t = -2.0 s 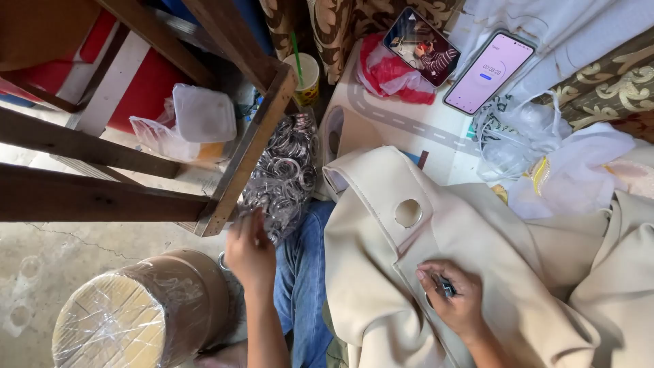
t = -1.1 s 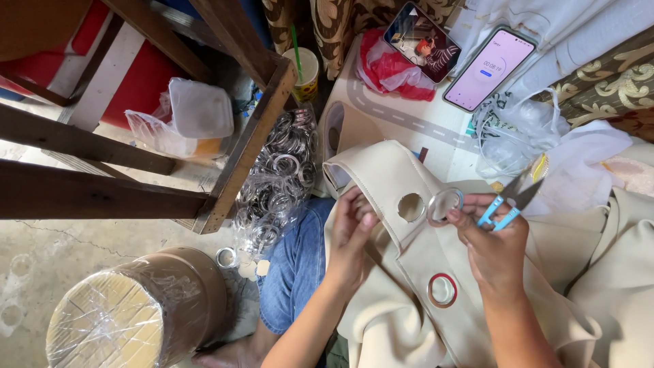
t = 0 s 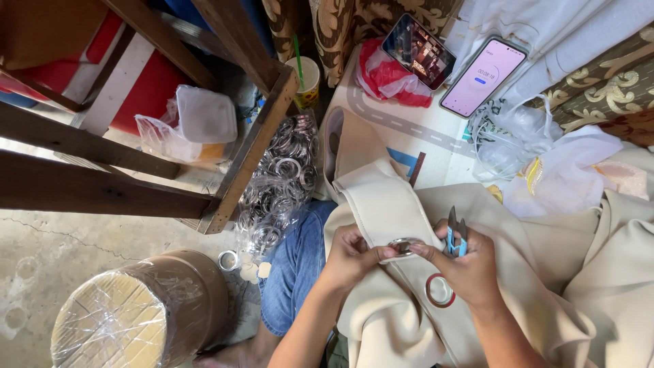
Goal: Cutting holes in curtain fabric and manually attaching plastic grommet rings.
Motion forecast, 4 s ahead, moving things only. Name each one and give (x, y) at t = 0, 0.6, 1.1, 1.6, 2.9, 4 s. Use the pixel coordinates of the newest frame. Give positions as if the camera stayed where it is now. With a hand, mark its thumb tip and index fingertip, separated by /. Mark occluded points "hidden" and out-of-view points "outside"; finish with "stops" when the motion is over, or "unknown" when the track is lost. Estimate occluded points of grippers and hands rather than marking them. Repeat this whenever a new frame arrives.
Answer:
blue-handled thread snips: (456, 236) (446, 257) (461, 269) (455, 277) (491, 285) (412, 291)
silver grommet ring: (405, 246) (410, 248) (417, 266) (419, 275) (393, 222) (394, 223)
left hand: (392, 255)/(391, 239) (399, 243)/(398, 244) (402, 267)/(408, 267) (397, 276)/(418, 269) (391, 239)/(382, 221) (320, 218)/(353, 216)
right hand: (418, 250)/(436, 241) (406, 264)/(427, 246) (422, 276)/(436, 272) (428, 273)/(429, 254) (445, 261)/(468, 263) (381, 281)/(407, 286)

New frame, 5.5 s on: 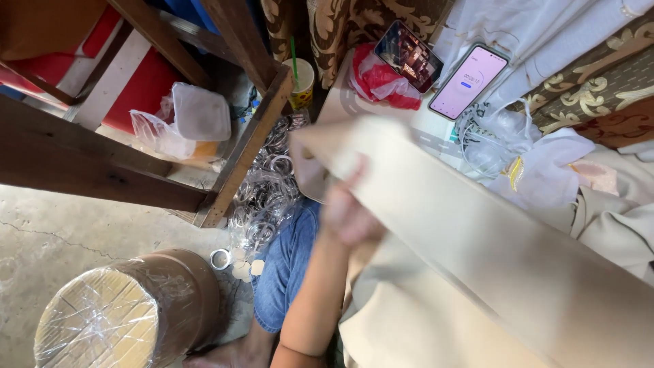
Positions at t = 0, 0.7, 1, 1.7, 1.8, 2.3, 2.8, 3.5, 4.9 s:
beige curtain fabric: (470, 256) (442, 255) (439, 257) (443, 251) (441, 250) (445, 250) (446, 248) (446, 248) (452, 247)
blue-handled thread snips: hidden (453, 339) (487, 299) (424, 287) (422, 286) (424, 286) (420, 266) (419, 264) (437, 279)
silver grommet ring: hidden (448, 309) (439, 325) (411, 304) stops
left hand: (356, 165)/(378, 160) (357, 215)/(370, 202) (345, 215)/(363, 206) (394, 253)/(387, 236) (399, 253)/(391, 233) (402, 251)/(394, 249) (400, 250)/(403, 247) (402, 253)/(397, 253) (414, 262)/(414, 260)
right hand: (608, 362)/(601, 346) outside/(453, 342) (498, 315)/(462, 293) (442, 275)/(403, 294) (438, 276)/(403, 295) (440, 273)/(414, 300) (415, 275)/(411, 280) (420, 268)/(413, 286) (443, 269)/(424, 287)

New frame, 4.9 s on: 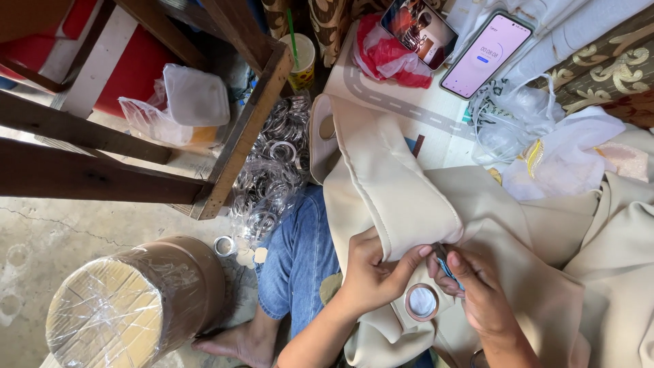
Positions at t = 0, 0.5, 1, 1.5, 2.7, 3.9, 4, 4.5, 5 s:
beige curtain fabric: (465, 235) (466, 237) (470, 240) (472, 239) (487, 243) stops
blue-handled thread snips: (446, 266) (446, 263) (460, 256) (468, 257) (473, 257) (495, 271) (497, 274) (479, 278) (480, 268)
left hand: (423, 251)/(423, 249) (421, 249)/(420, 245) (432, 258)/(431, 254) (438, 263)/(438, 257) (448, 266)/(448, 258) (440, 276)/(439, 268) (441, 280)/(441, 269) (447, 272)/(442, 269) (441, 251)/(443, 252)
right hand: (453, 255)/(432, 273) (450, 253)/(434, 271) (469, 258)/(455, 276) (481, 263)/(466, 278) (483, 265)/(472, 277) (488, 283)/(503, 256) (493, 283)/(514, 257) (477, 287)/(505, 276) (476, 274)/(505, 267)

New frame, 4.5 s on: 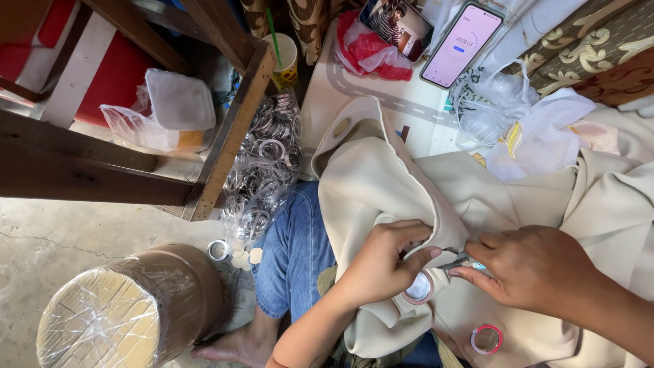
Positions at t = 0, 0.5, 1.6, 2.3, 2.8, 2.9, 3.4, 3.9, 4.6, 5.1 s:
blue-handled thread snips: (465, 262) (465, 251) (459, 249) (448, 251) (462, 240) (461, 240) (464, 240) (467, 239) (469, 244) (469, 244)
left hand: (430, 256)/(425, 253) (423, 236)/(425, 237) (415, 230)/(418, 238) (394, 234)/(397, 235) (402, 239)/(404, 231) (402, 239)/(402, 234) (406, 238)/(407, 240) (410, 238)/(410, 241) (416, 244)/(416, 251) (417, 244)/(416, 249)
right hand: (463, 270)/(489, 257) (460, 258)/(488, 249) (448, 252)/(463, 244) (440, 253)/(456, 247) (455, 239)/(470, 237) (455, 241)/(471, 236) (455, 243)/(473, 233) (461, 251)/(472, 221) (457, 253)/(481, 231) (457, 253)/(475, 230)

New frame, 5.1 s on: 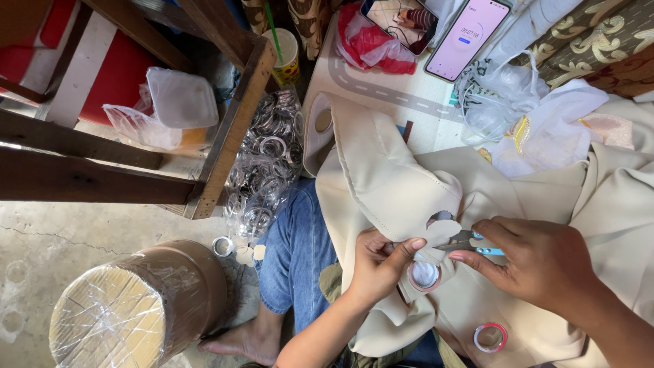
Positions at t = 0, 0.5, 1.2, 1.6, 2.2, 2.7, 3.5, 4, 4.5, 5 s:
blue-handled thread snips: (472, 243) (467, 243) (465, 242) (465, 241) (465, 243) (466, 244) (461, 245) (454, 250) (447, 258) (441, 261)
right hand: (460, 252)/(479, 229) (455, 249)/(471, 233) (452, 247)/(467, 236) (450, 246)/(467, 235) (452, 246)/(468, 235) (453, 249)/(469, 237) (445, 247)/(457, 240) (442, 255)/(447, 250) (434, 262)/(433, 257) (424, 258)/(423, 255)

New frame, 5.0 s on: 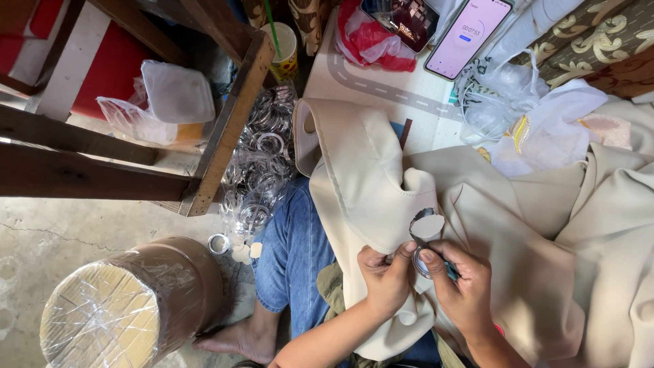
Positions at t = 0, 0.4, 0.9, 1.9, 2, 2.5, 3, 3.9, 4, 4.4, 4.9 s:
beige curtain fabric: (465, 225) (462, 224) (461, 212) (450, 217) stops
blue-handled thread snips: (439, 259) (468, 265) (451, 245) (422, 253) (422, 251) (431, 253) (425, 252) (420, 255) (427, 254) (445, 245) (442, 249)
silver grommet ring: hidden hidden hidden hidden hidden hidden hidden (239, 184) (248, 200) (401, 231) (413, 241)
round beige fabric piece: (427, 226) (418, 243) (408, 235) hidden hidden hidden hidden hidden hidden hidden hidden
left hand: (412, 247)/(413, 252) (397, 244)/(401, 232) (385, 228)/(389, 211) (305, 208)/(306, 195) (271, 205)/(270, 194) (260, 195)/(262, 190) (275, 183)/(271, 173) (230, 201)/(226, 196) (252, 205)/(244, 199) (393, 252)/(396, 242) (390, 235)/(393, 212)
right hand: (422, 256)/(421, 253) (422, 273)/(447, 245) (420, 234)/(428, 232) (401, 252)/(408, 239) (404, 255)/(407, 238) (407, 251)/(410, 244) (407, 254)/(410, 242) (404, 256)/(410, 242) (407, 250)/(411, 242) (436, 247)/(424, 241) (425, 244)/(415, 242)

